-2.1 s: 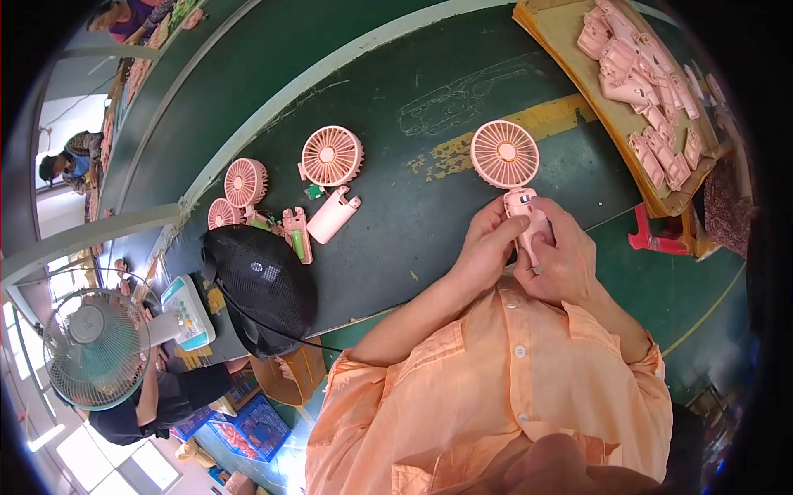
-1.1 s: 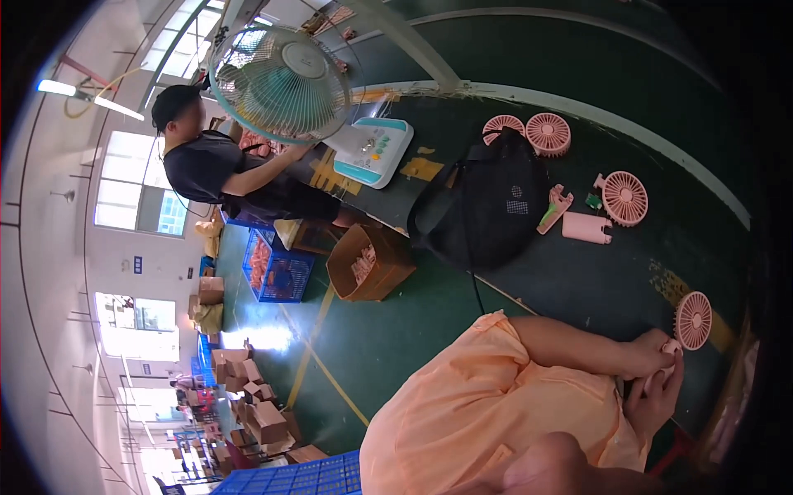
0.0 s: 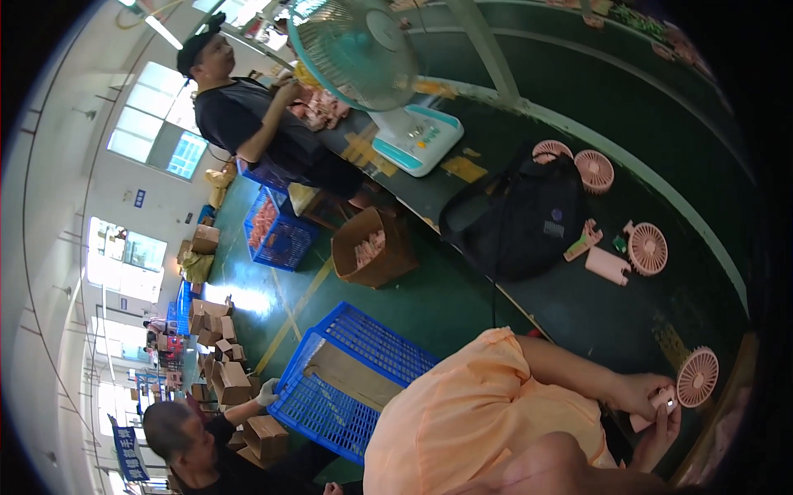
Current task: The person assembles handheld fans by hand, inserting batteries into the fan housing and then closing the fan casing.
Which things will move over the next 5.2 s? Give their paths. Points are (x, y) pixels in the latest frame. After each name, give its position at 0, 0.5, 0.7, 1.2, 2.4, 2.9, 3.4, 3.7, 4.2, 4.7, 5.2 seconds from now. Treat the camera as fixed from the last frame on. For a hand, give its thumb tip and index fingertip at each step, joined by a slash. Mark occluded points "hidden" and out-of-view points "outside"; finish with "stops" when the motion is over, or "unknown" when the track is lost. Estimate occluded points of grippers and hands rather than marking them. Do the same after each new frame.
pink handheld fan: (684, 390) (713, 281) (717, 240) (722, 189) hidden hidden hidden hidden hidden hidden hidden
pink handheld fan with green battery: (641, 252) (641, 252) (641, 252) (641, 252) (674, 329) (673, 388) (699, 414) (655, 414) (670, 429) (669, 388) (667, 392)
left hand: (652, 421)/(675, 395) (706, 289)/(706, 306) (696, 230)/(710, 262) (715, 214)/(707, 190) (652, 345)/(689, 296) (619, 349)/(652, 340) (674, 323)/(670, 357) (664, 388)/(665, 389) (645, 428)/(642, 431) (654, 395)/(647, 402) (637, 405)/(646, 407)
right hand: (664, 406)/(670, 391) (680, 387)/(680, 389) (678, 378)/(677, 380) (673, 382)/(672, 386) (667, 375)/(675, 366) (668, 390)/(685, 391) (700, 426)/(714, 404) (657, 430)/(679, 403) (678, 430)/(690, 417) (647, 430)/(660, 429) (639, 420)/(643, 419)

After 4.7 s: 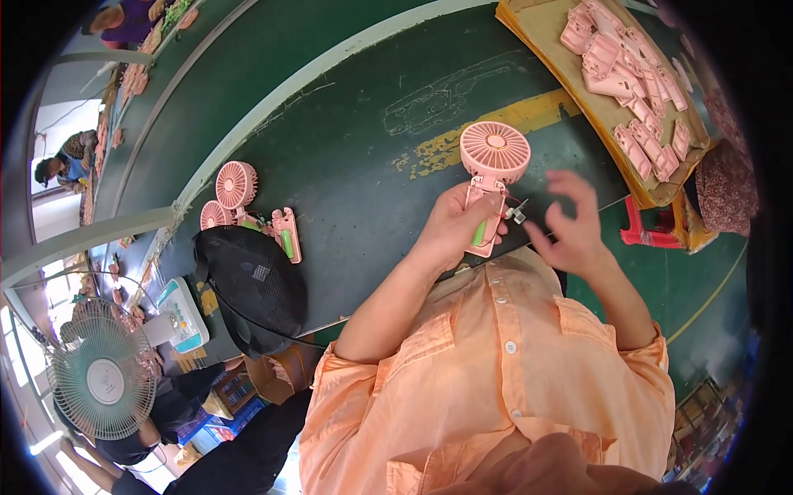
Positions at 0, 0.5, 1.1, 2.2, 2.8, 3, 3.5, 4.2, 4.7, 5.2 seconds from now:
pink handheld fan with green battery: (492, 173) (500, 174) (505, 179) (501, 154) (500, 134) (498, 131) (495, 118) (489, 153) (490, 169) (491, 165)
left hand: (496, 191)/(503, 196) (501, 211)/(511, 195) (501, 216)/(519, 202) (511, 190)/(519, 193) (506, 166)/(509, 177) (504, 165)/(505, 173) (504, 153)/(507, 161) (500, 184)/(509, 189) stops
right hand: (539, 208)/(546, 191) (518, 217)/(519, 216) (526, 216)/(533, 226) (523, 189)/(525, 189) (518, 167)/(518, 168) (521, 165)/(519, 165) (516, 155)/(507, 145) (520, 188)/(504, 180) (526, 203)/(525, 201) (515, 226)/(518, 222)

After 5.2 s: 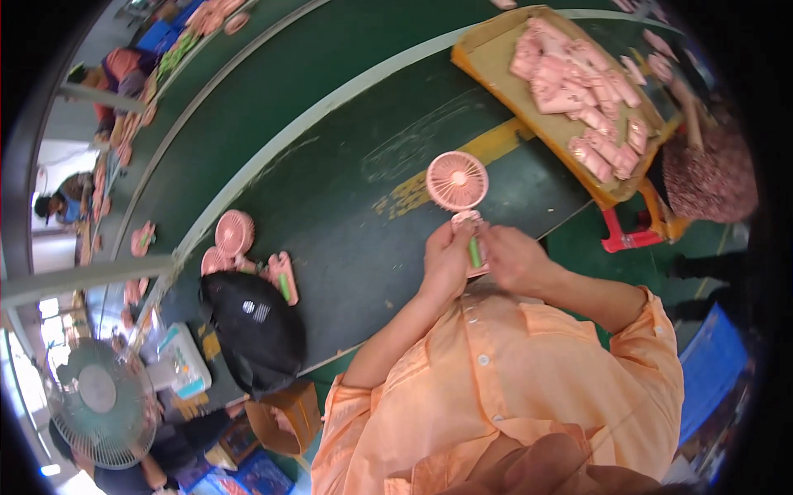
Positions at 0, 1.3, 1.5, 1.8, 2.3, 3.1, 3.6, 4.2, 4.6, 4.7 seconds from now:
pink handheld fan with green battery: (461, 200) (454, 195) (453, 196) (458, 192) (461, 192) (482, 215) (508, 239) (487, 174) (452, 143) (417, 105)
pink handle cover: (590, 158) (515, 210) (499, 212) (475, 226) (471, 223) (493, 253) (516, 293) (479, 215) (445, 181) (410, 136)
left hand: (468, 221)/(479, 221) (465, 215)/(475, 211) (469, 224)/(476, 210) (472, 226)/(481, 209) (476, 217)/(486, 216) (462, 228)/(496, 228) (490, 276)/(520, 271) (494, 232)/(486, 209) (460, 191)/(455, 180) (414, 145)/(403, 135)
right hand: (489, 252)/(490, 247) (523, 229)/(526, 217) (504, 235)/(514, 229) (477, 244)/(485, 237) (474, 244)/(478, 234) (499, 218)/(482, 219) (525, 259)/(493, 241) (484, 207)/(469, 187) (457, 180)/(449, 166) (469, 159)/(465, 146)

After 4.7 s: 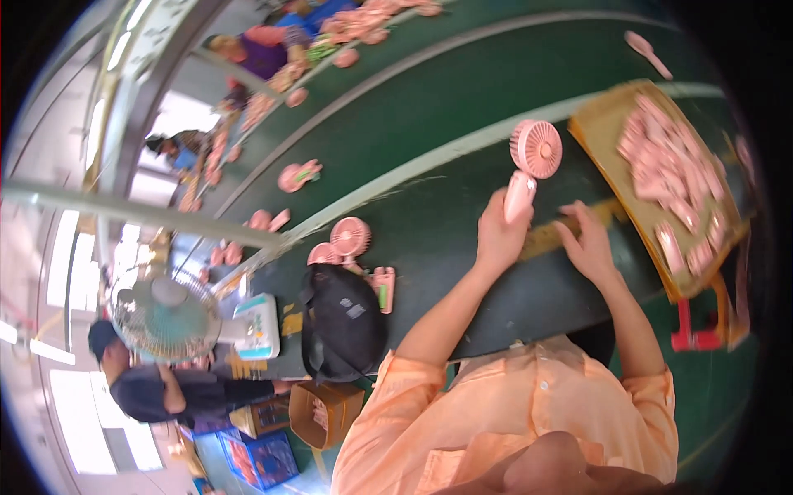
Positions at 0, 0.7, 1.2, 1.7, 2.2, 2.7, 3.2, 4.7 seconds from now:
pink handheld fan with green battery: (529, 167) (434, 107) stops
pink handheld fan with green battery: (299, 176) (299, 176) (295, 152) (385, 172) (546, 252) (628, 284) (647, 284) (591, 260)
left hand: (521, 204)/(514, 192) (361, 147)/(338, 137) (341, 170)/(329, 157) (415, 195)/(420, 177) (524, 340)/(540, 322) (501, 310)/(519, 299) (530, 290)/(526, 273) (554, 285)/(558, 280)
right hand: (564, 227)/(563, 214) (580, 221)/(576, 221) (576, 222)/(574, 226) (570, 221)/(570, 224) (570, 211)/(571, 209) (525, 251)/(543, 223) (561, 263)/(576, 244) (604, 257)/(592, 232)

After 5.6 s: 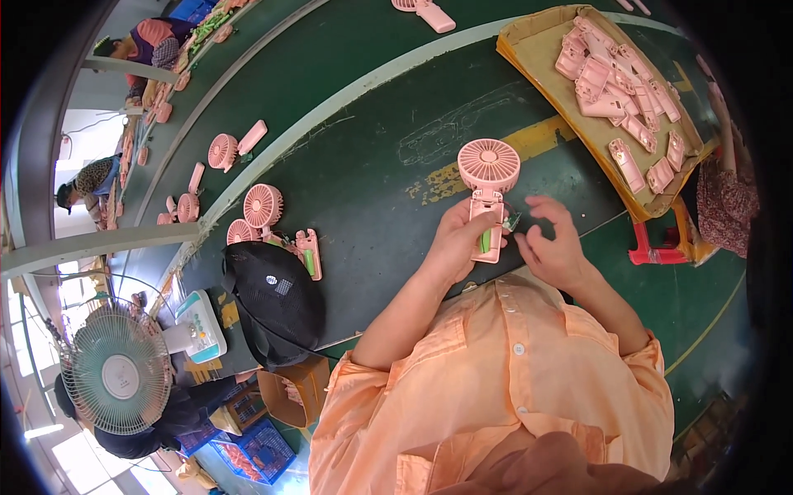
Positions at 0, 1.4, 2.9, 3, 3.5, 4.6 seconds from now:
pink handheld fan with green battery: (488, 188) (497, 203) (480, 204) (480, 201) (476, 202) (493, 201)
left hand: (492, 205)/(502, 206) (494, 235)/(511, 219) (485, 235)/(494, 225) (485, 233)/(494, 225) (482, 231)/(492, 225) (497, 225)/(508, 219)
right hand: (525, 232)/(533, 224) (525, 234)/(531, 241) (493, 243)/(503, 244) (494, 241)/(502, 240) (487, 247)/(491, 243) (513, 265)/(511, 247)

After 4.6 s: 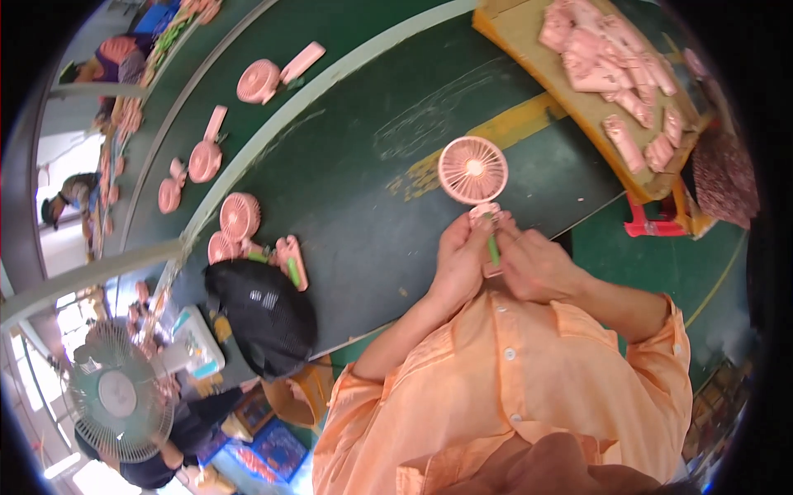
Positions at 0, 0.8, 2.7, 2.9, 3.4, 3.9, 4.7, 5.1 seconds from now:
pink handheld fan with green battery: (478, 192) (464, 188) (466, 184) (486, 179) (420, 84) (275, 24) outside outside
pink handheld fan with open handle: (207, 152) (207, 152) (207, 152) (207, 152) (207, 152) (207, 152) (417, 108) (566, 177)
pink handle cover: (623, 144) (617, 113) (485, 219) (500, 216) (438, 126) hidden hidden hidden
left hand: (484, 217)/(496, 209) (469, 201)/(482, 193) (489, 205)/(493, 186) (509, 222)/(504, 176) (449, 129)/(441, 103) (321, 42)/(283, 39) (408, 126)/(387, 64) (520, 250)/(525, 200)
right hand: (505, 259)/(501, 241) (615, 136)/(617, 137) (502, 212)/(507, 204) (500, 206)/(488, 186) (471, 136)/(466, 121) (472, 137)/(478, 140) (446, 153)/(451, 112) (526, 187)/(520, 96)

